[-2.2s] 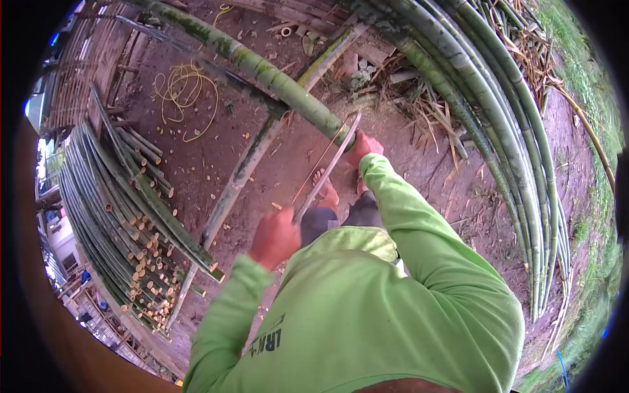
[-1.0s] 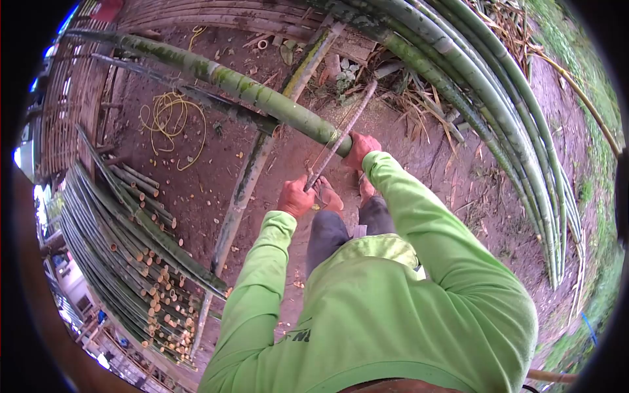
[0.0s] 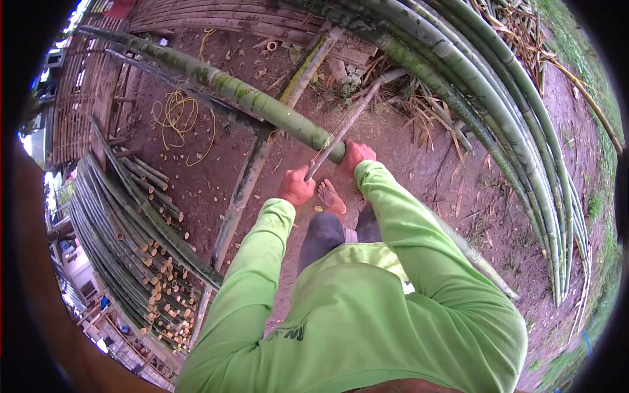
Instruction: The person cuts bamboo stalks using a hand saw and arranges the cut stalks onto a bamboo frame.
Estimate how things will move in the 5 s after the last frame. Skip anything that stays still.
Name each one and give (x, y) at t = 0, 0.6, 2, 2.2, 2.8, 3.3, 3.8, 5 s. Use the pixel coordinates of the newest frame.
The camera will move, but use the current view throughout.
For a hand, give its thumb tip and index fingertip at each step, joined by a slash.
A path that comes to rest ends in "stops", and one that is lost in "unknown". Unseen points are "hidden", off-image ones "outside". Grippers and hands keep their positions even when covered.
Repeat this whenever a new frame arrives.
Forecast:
bow saw with orange blade: (343, 130) (311, 193) (327, 159) (324, 155) (306, 200) (318, 159) (325, 147) (281, 272)
green bamboo pole: (221, 83) (213, 94) (227, 109) (223, 104) (228, 107) (229, 107) (236, 95) (201, 69)
green bamboo pole: (462, 246) hidden hidden hidden hidden hidden (345, 147) (345, 108)
left hand: (312, 177)/(309, 174) (288, 250)/(285, 248) (303, 208)/(300, 205) (314, 199)/(311, 196) (284, 249)/(279, 246) (296, 215)/(293, 214) (302, 205)/(301, 202) (287, 306)/(284, 306)
right hand: (343, 163)/(348, 148) (339, 169)/(344, 154) (335, 180)/(338, 163) (327, 174)/(340, 157) (330, 171)/(337, 155) (332, 176)/(339, 156) (341, 159)/(348, 140) (299, 129)/(285, 90)

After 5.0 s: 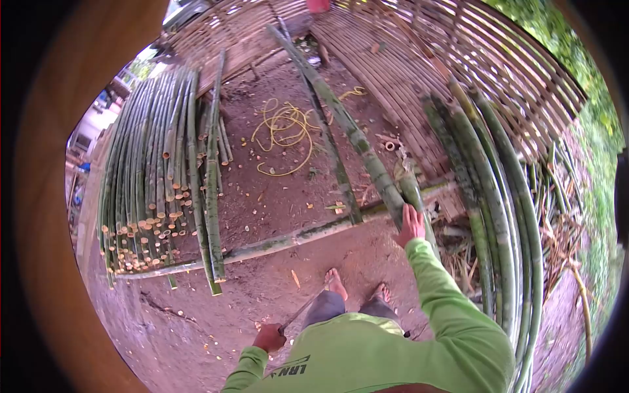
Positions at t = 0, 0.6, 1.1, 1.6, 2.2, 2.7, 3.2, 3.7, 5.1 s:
bow saw with orange blade: (301, 309) (257, 301) (245, 291) (258, 285) (266, 298) (252, 305) (266, 308) (294, 308) (301, 297)
green bamboo pole: (346, 123) (294, 140) (297, 145) (284, 153) (254, 163) (197, 164) stops
green bamboo pole: (415, 201) (415, 201) (415, 201) (415, 201) hidden hidden (422, 226) (424, 195) (344, 59)
left hand: (284, 336)/(280, 334) (247, 321)/(250, 318) (229, 309)/(232, 309) (243, 306)/(245, 306) (255, 320)/(256, 321) (246, 332)/(246, 333) (256, 327)/(255, 328) (287, 330)/(284, 332) (297, 311)/(292, 313)
right hand: (394, 230)/(407, 201) (304, 271)/(322, 241) (312, 271)/(327, 243) (320, 264)/(331, 236) (297, 255)/(307, 225) (222, 270)/(219, 257) (427, 269)/(444, 250) (430, 226)/(441, 208) (354, 98)/(365, 69)

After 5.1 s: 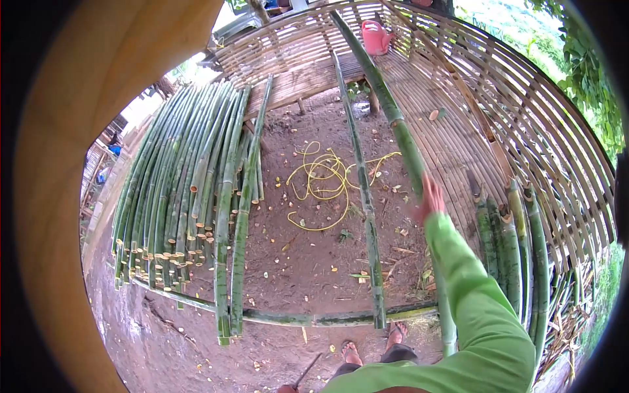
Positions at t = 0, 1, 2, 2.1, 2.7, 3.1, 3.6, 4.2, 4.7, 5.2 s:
bow saw with orange blade: (308, 370) (306, 363) (314, 368) (314, 367) (303, 372) (283, 365) (277, 367) (409, 325) (415, 324) (413, 340)
green bamboo pole: (410, 152) (406, 217) (400, 195) (397, 186) (396, 188) (391, 181) (409, 238) (411, 228) (412, 224) (404, 240)
left hand: (301, 383)/(296, 382) (291, 387)/(287, 385) (302, 391)/(296, 390) outside/(301, 392) outside (271, 391)/(266, 390) (249, 383)/(237, 380) (363, 346)/(356, 343) (361, 346)/(354, 344) (363, 352)/(359, 351)
right hand: (412, 208)/(431, 176) (428, 325)/(452, 303) (409, 262)/(423, 243) (399, 272)/(411, 246) (402, 286)/(399, 267) (407, 295)/(434, 271) (423, 354)/(444, 339) (435, 321)/(441, 321) (436, 319)/(435, 328) (418, 349)/(426, 344)

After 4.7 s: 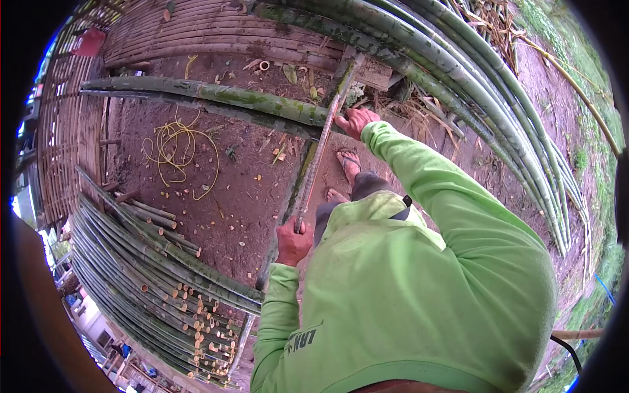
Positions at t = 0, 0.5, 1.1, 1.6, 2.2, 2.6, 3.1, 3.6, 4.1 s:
bow saw with orange blade: (321, 147) (339, 160) (330, 185) (332, 188) (329, 190) (340, 159) (335, 168) (336, 184) (336, 175)
green bamboo pole: (216, 93) (227, 112) (232, 113) (244, 112) (232, 119) (224, 120) (249, 116) (253, 125) (247, 117)
short bamboo piece: hidden (401, 164) (398, 162) (397, 165) (392, 177) (392, 182) stops
left hand: (309, 219)/(302, 226) (319, 220)/(315, 224) (315, 246)/(312, 247) (316, 245)/(313, 248) (312, 245)/(309, 247) (324, 207)/(322, 208) (309, 228)/(309, 226) (323, 245)/(310, 247) (313, 231)/(311, 234)
right hand: (338, 119)/(352, 124) (363, 155)/(364, 143) (364, 155)/(365, 146) (365, 156)/(365, 150) (358, 169)/(358, 160) (349, 177)/(357, 162) (357, 167)/(358, 160) stops

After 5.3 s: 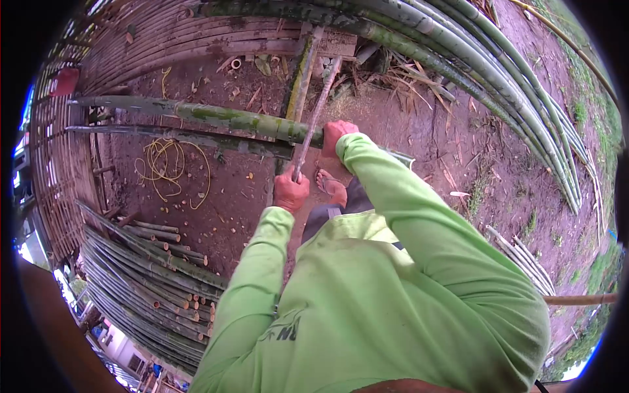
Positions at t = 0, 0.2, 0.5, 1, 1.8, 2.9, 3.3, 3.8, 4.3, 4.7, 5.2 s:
bow saw with orange blade: (316, 118) (313, 127) (298, 169) (315, 124) (300, 179) (303, 228) (310, 214) (271, 282) (272, 318) (261, 312) (262, 307)
green bamboo pole: (197, 112) (197, 115) (197, 116) (200, 118) (198, 119) (172, 118) (172, 118) (159, 121) (173, 191) (170, 173) (170, 197)
short bamboo piece: (374, 150) (372, 153) (372, 155) (371, 150) (371, 153) (463, 155) hidden hidden hidden hidden hidden
left hand: (304, 174)/(300, 175) (302, 185)/(297, 189) (287, 225)/(285, 225) (306, 179)/(301, 184) (291, 233)/(290, 230) (292, 277)/(286, 279) (297, 281)/(291, 285) (315, 318)/(315, 325) (309, 341)/(311, 345) (297, 338)/(299, 343) (306, 333)/(308, 339)
right hand: (333, 146)/(333, 140) (331, 146)/(333, 140) (331, 148)/(333, 141) (330, 147)/(333, 140) (328, 150)/(332, 140) (454, 146)/(464, 137) unknown

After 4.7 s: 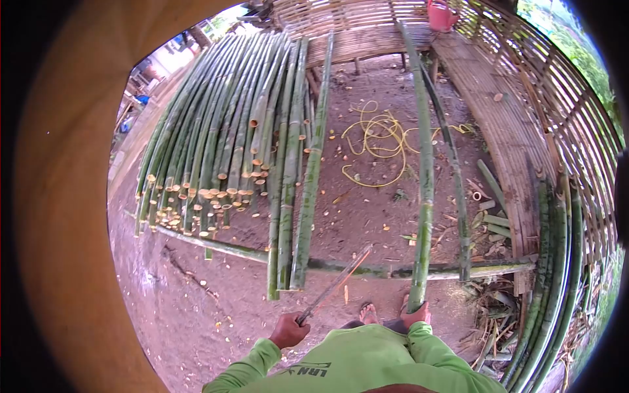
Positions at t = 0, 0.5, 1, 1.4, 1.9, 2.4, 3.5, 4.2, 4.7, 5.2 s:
bow saw with orange blade: (336, 283) (347, 284) (345, 294) (360, 282) (400, 276) (398, 280) (403, 260) (397, 239) (422, 243) (475, 201)
green bamboo pole: (427, 167) (393, 161) (362, 158) (340, 153) stops
long mossy bamboo stalk: (539, 290) (539, 290) (539, 290) (539, 290) (538, 303) (515, 306) (492, 199) (482, 209) (492, 142) (500, 176)
left hand: (308, 325)/(299, 327) (326, 336)/(317, 339) (334, 348)/(326, 353) (344, 337)/(339, 339) (369, 318)/(363, 319) (370, 318)/(363, 320) (382, 309)/(375, 313) (377, 280)/(371, 284) (409, 295)/(401, 299) (442, 247)/(432, 249)
right hand: (406, 314)/(426, 304) (418, 313)/(433, 300) (374, 284)/(385, 272) (428, 289)/(428, 277) (526, 314)/(541, 305) (508, 315)/(521, 311) (486, 179)/(498, 169) (475, 322)/(487, 313) (494, 150)/(508, 139) (488, 342)/(514, 327)

